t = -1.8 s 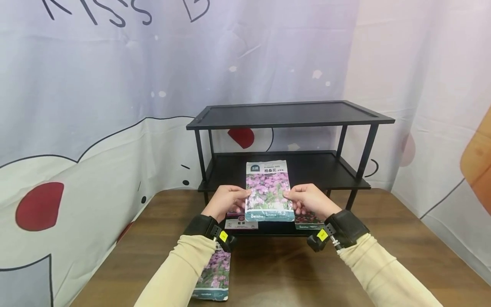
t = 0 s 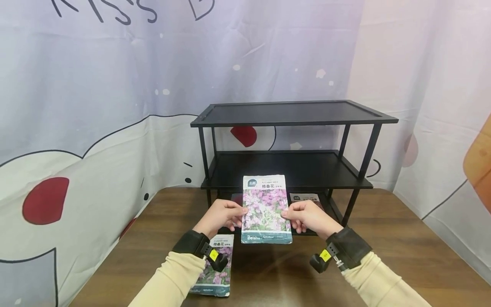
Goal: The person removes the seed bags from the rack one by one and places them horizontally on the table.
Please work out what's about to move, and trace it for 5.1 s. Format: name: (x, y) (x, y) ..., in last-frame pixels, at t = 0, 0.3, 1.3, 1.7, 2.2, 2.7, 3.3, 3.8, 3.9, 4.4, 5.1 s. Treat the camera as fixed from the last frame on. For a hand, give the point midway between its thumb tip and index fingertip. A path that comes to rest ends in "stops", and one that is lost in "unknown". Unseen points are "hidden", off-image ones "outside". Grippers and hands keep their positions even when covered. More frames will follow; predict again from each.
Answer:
purple cosmos seed bag: (265, 209) (265, 212) (262, 224) (261, 230) (260, 243) (257, 258) (256, 263) stops
left hand: (248, 214) (247, 217) (244, 231) (242, 237) (241, 251) (236, 266) (236, 267) (236, 267) (236, 267) (237, 264) (234, 207)
right hand: (287, 222) (286, 224) (286, 238) (285, 245) (281, 258) (277, 271) (276, 274) (275, 274) (274, 274) (274, 272) (262, 215)

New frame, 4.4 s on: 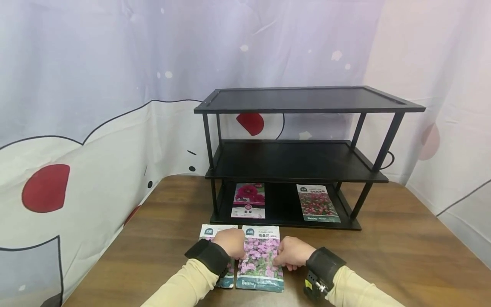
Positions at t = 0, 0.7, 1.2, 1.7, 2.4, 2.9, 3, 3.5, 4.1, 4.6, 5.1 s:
magenta hollyhock seed bag: (249, 200) (249, 200) (252, 194) (251, 193) (253, 195) (259, 198) (262, 199) (269, 205) (277, 211) (283, 216) (288, 220)
left hand: (242, 257) (239, 199) (235, 196) (234, 198) (240, 208) (244, 207) (245, 208) (252, 211) (256, 214) (262, 220) (266, 223)
right hand: (280, 267) (268, 208) (266, 199) (266, 199) (268, 203) (274, 206) (276, 207) (283, 210) (288, 214) (294, 219) (301, 224)

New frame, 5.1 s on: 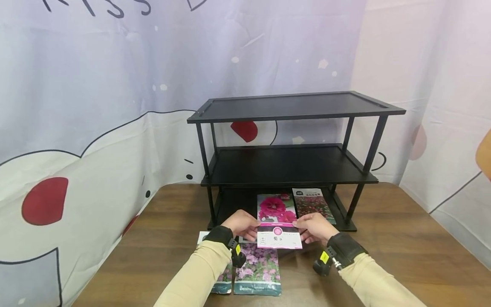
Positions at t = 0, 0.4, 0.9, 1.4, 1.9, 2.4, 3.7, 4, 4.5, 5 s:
magenta hollyhock seed bag: (277, 221) (285, 224) (292, 228) (297, 233) (299, 237) (301, 244) (303, 261) stops
left hand: (262, 227) (269, 230) (274, 235) (280, 241) (282, 244) (283, 252) (282, 267) stops
right hand: (296, 227) (304, 229) (311, 234) (318, 240) (320, 245) (323, 253) (327, 271) stops

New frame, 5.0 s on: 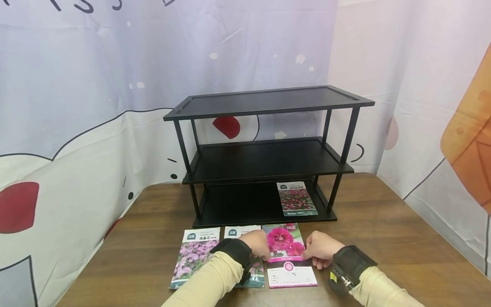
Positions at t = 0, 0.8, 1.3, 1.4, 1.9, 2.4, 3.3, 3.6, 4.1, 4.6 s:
pink and red flower seed bag: (296, 199) (296, 199) (295, 199) (295, 199) (294, 200) (294, 203) (300, 198) (304, 205) (309, 215) (318, 225)
left hand: (266, 261) (271, 211) (284, 204) (286, 204) (286, 201) (283, 208) (287, 202) (290, 213) (293, 225) (301, 237)
right hand: (308, 259) (311, 214) (311, 202) (312, 202) (311, 206) (311, 206) (316, 199) (320, 209) (327, 219) (336, 230)

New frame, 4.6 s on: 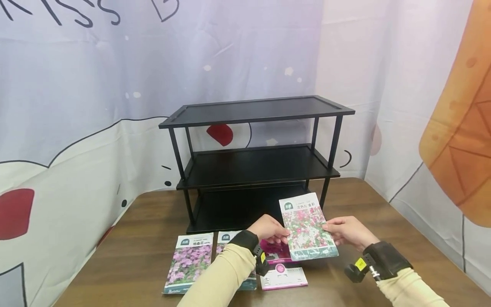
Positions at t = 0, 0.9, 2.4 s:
pink and red flower seed bag: (307, 226) (321, 243) (323, 252)
left hand: (291, 238) (306, 252) (307, 257)
right hand: (324, 231) (339, 246) (342, 254)

